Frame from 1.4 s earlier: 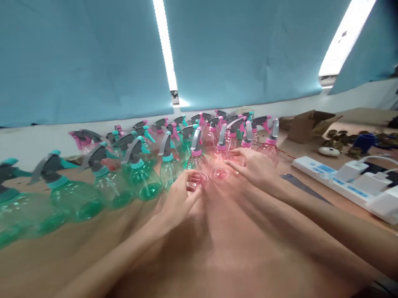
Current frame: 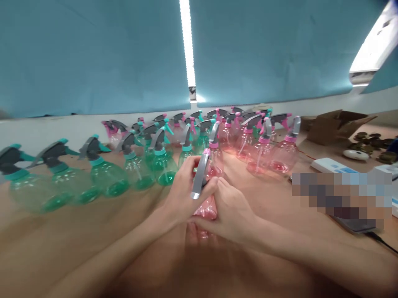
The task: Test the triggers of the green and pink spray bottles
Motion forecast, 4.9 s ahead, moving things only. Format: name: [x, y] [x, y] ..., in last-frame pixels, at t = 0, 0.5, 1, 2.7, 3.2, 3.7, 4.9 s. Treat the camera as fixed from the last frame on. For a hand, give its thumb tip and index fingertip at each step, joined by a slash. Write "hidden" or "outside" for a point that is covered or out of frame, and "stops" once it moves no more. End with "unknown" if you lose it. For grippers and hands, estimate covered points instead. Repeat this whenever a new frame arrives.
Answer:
pink spray bottle with grey handle: [205, 201] [162, 212] [162, 213] [172, 209] stops
left hand: [214, 178]/[211, 162] [177, 186]/[179, 176] [177, 191]/[178, 191] [191, 197]/[190, 174] [186, 197]/[188, 180] [187, 198]/[190, 174] [189, 196]/[192, 161]
right hand: [188, 218]/[200, 194] [208, 224]/[203, 198] [210, 229]/[204, 196] unknown

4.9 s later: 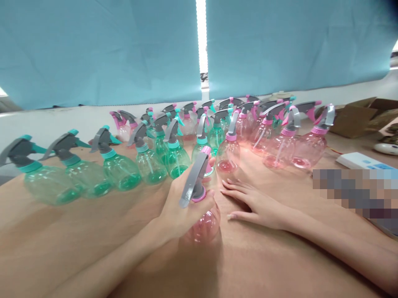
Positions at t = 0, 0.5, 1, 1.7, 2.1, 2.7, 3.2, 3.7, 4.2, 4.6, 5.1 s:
left hand: [212, 192]/[213, 154] [212, 193]/[218, 155] [212, 189]/[214, 153] [211, 193]/[213, 175] [213, 190]/[216, 153] [213, 191]/[214, 150] [213, 191]/[217, 157] [212, 191]/[215, 158] [212, 190]/[214, 157] [212, 189]/[214, 156] [207, 193]/[213, 179]

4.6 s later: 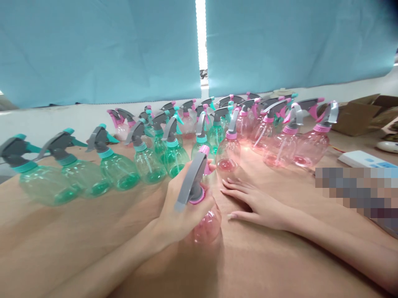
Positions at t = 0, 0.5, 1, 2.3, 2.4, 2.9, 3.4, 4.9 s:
pink spray bottle with grey handle: [201, 208] [200, 210] [201, 209] [201, 210] [201, 210] [201, 209] [199, 212] [268, 159]
left hand: [211, 189]/[213, 155] [206, 194]/[212, 179] [210, 192]/[214, 163] [209, 193]/[213, 163] [209, 194]/[214, 164] [210, 194]/[215, 171] [209, 192]/[212, 174] [271, 161]/[252, 139]

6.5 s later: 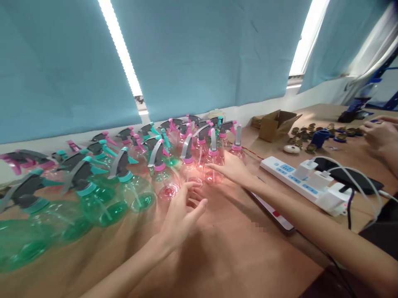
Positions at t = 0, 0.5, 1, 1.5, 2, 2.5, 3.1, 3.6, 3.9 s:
pink spray bottle with grey handle: [214, 163] [221, 180] [173, 234] [85, 293] [76, 297] [84, 291] [85, 288] [84, 285] [87, 283]
left hand: [206, 199]/[202, 190] [212, 191]/[209, 184] [181, 220]/[170, 192] [84, 261]/[87, 238] [87, 263]/[87, 255] [89, 260]/[91, 246] [91, 261]/[98, 239] [89, 260]/[101, 229] [95, 256]/[102, 235]
right hand: [209, 164]/[215, 156] [214, 183]/[223, 171] [167, 258]/[179, 229] outside/[106, 255] [158, 277]/[156, 233] unknown

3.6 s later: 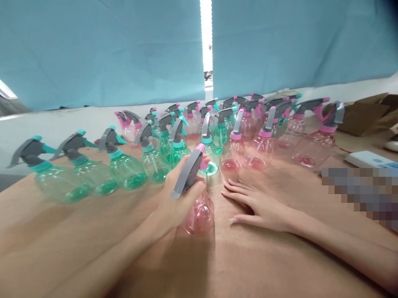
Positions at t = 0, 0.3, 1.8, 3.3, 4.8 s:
left hand: [199, 183]/[207, 162] [200, 182]/[206, 168] [197, 180]/[198, 174] [200, 175]/[203, 160] [195, 180]/[198, 172]

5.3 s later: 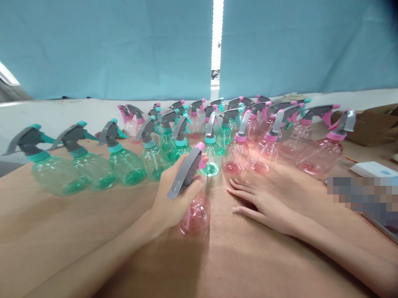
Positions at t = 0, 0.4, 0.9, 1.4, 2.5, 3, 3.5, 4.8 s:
left hand: [199, 178]/[201, 174] [200, 176]/[205, 164] [201, 177]/[204, 168] [201, 177]/[203, 167] [199, 186]/[208, 163] [199, 184]/[203, 174] [203, 181]/[206, 158] [203, 188]/[211, 174]

